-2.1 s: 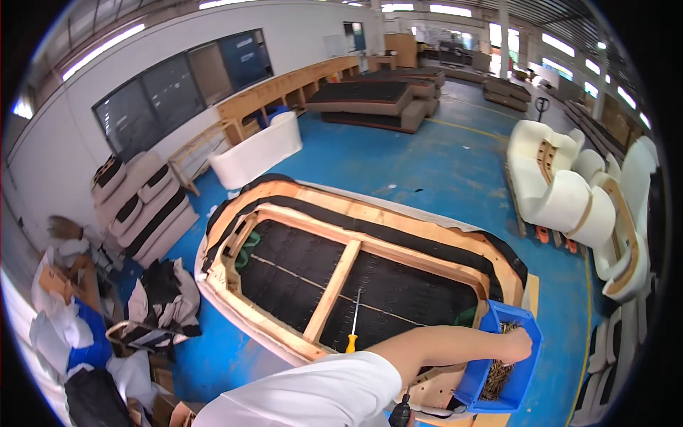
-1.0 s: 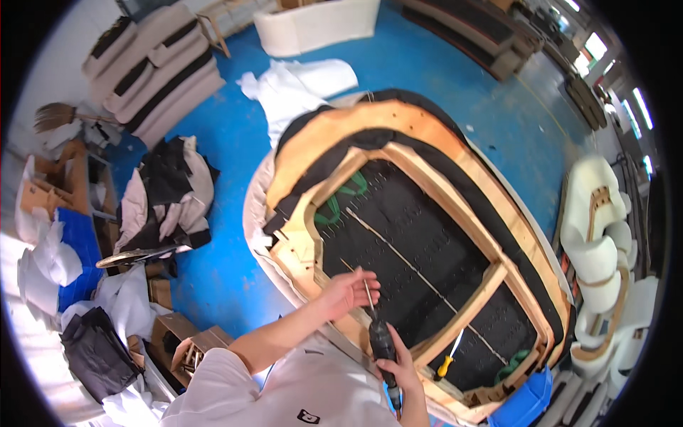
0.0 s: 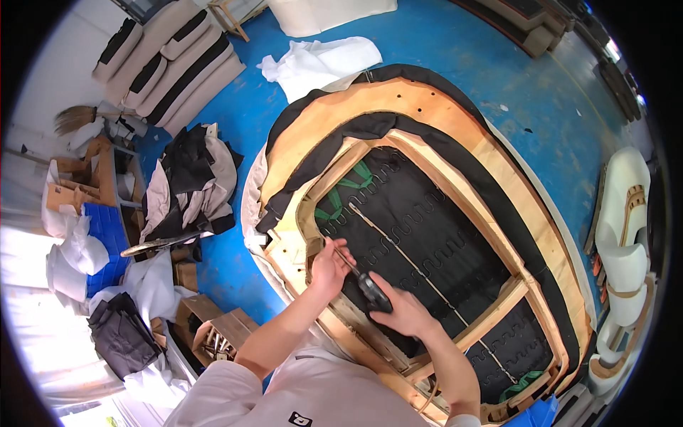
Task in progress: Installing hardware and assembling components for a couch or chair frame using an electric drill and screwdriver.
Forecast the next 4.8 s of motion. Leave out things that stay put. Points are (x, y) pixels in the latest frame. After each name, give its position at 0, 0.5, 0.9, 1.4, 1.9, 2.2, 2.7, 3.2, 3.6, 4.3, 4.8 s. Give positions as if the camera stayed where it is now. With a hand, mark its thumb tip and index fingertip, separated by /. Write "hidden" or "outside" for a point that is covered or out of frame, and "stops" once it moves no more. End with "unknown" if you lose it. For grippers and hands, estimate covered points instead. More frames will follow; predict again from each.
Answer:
black power driver with hose: (372, 292) (362, 266) (356, 263) (386, 317) (403, 333) stops
yellow-handled screwdriver: (452, 373) (452, 373) (452, 373) (452, 373) (452, 357) (484, 371) (318, 219) (295, 190) (350, 209) (338, 208) (338, 209)
long brass screw: (326, 238) (315, 227) (315, 229) hidden hidden hidden hidden hidden hidden hidden hidden
left hand: (330, 239)/(345, 243) (313, 228)/(327, 224) (313, 228)/(328, 225) (393, 283)/(392, 274) (395, 294)/(386, 281) (299, 230)/(284, 214) (317, 260)/(308, 220) (316, 264)/(309, 222) (322, 265)/(315, 224) (384, 214)/(377, 217) (383, 212)/(368, 216)
right hand: (375, 315)/(374, 272) (367, 288)/(359, 249) (359, 283)/(353, 245) (375, 327)/(398, 297) (440, 367)/(445, 369) (470, 380)/(470, 381) (350, 240)/(355, 226) (321, 200)/(319, 188) (375, 224)/(375, 211) (377, 234)/(380, 224) (410, 306)/(424, 288)

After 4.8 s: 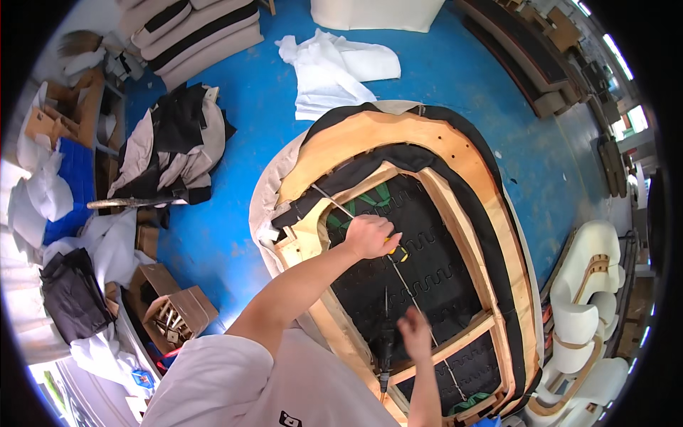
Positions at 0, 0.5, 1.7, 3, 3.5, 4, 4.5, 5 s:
black power driver with hose: (386, 344) (389, 337) (370, 273) (371, 273) (367, 275) stops
right hand: (395, 321)/(409, 306) (376, 351)/(395, 328) (369, 291)/(369, 260) (369, 287)/(372, 270) (363, 288)/(367, 265) stops

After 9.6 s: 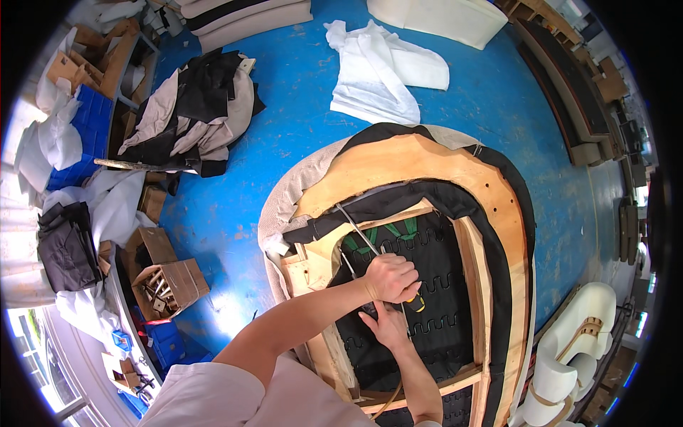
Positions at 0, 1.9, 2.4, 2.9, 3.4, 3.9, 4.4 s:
right hand: (361, 315)/(373, 301) (361, 312)/(373, 301) (360, 311)/(372, 297) (359, 308)/(371, 294) (360, 308)/(370, 292) (360, 308)/(367, 286) (360, 307)/(366, 281)

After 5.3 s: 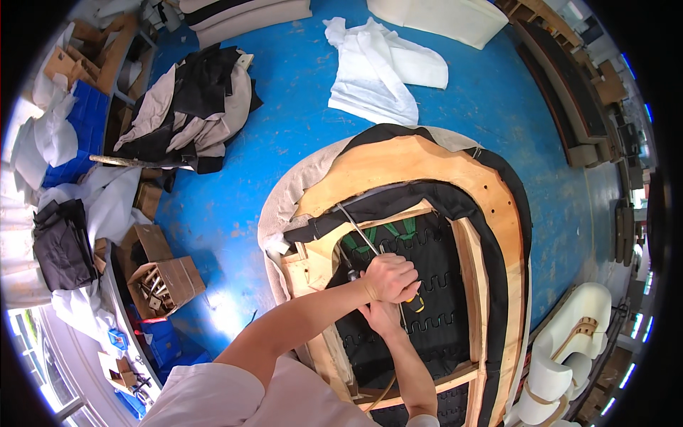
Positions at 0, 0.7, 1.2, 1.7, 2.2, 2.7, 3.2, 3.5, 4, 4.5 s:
black power driver with hose: (363, 294) (361, 286) (363, 286) (363, 286) (364, 285) (378, 339) (333, 376) (305, 407) outside outside
yellow-handled screwdriver: (381, 258) (345, 341) (357, 330) stops
left hand: (417, 283)/(405, 280) (352, 381)/(345, 373) (336, 284)/(329, 243) (335, 285)/(333, 247) (336, 283)/(333, 244) (310, 300)/(299, 263) (293, 289)/(299, 248) (298, 267)/(302, 243) outside outside

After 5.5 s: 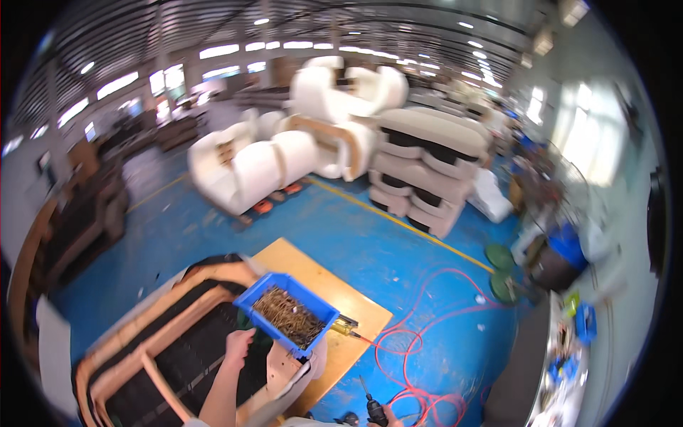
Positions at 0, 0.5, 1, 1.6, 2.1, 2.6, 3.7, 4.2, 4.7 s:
black power driver with hose: (377, 412) (370, 407) (349, 416) outside outside outside outside (231, 423) (229, 415)
blue plastic bin of screws: (287, 314) (291, 311) (162, 361) (98, 343) stops
long brass screw: hidden hidden hidden hidden hidden hidden (205, 411) (216, 363) (231, 357)
left hand: (255, 323)/(254, 330) (280, 320)/(276, 320) (149, 365)/(142, 362) (101, 358)/(101, 362) (221, 415)/(233, 413) outside (197, 410)/(198, 412) (219, 368)/(226, 372) (232, 359)/(237, 366)
right hand: (367, 426)/(382, 407) (369, 422)/(373, 406) outside/(363, 419) outside outside/(232, 420) outside outside (235, 421)/(230, 420) (223, 414)/(242, 404)

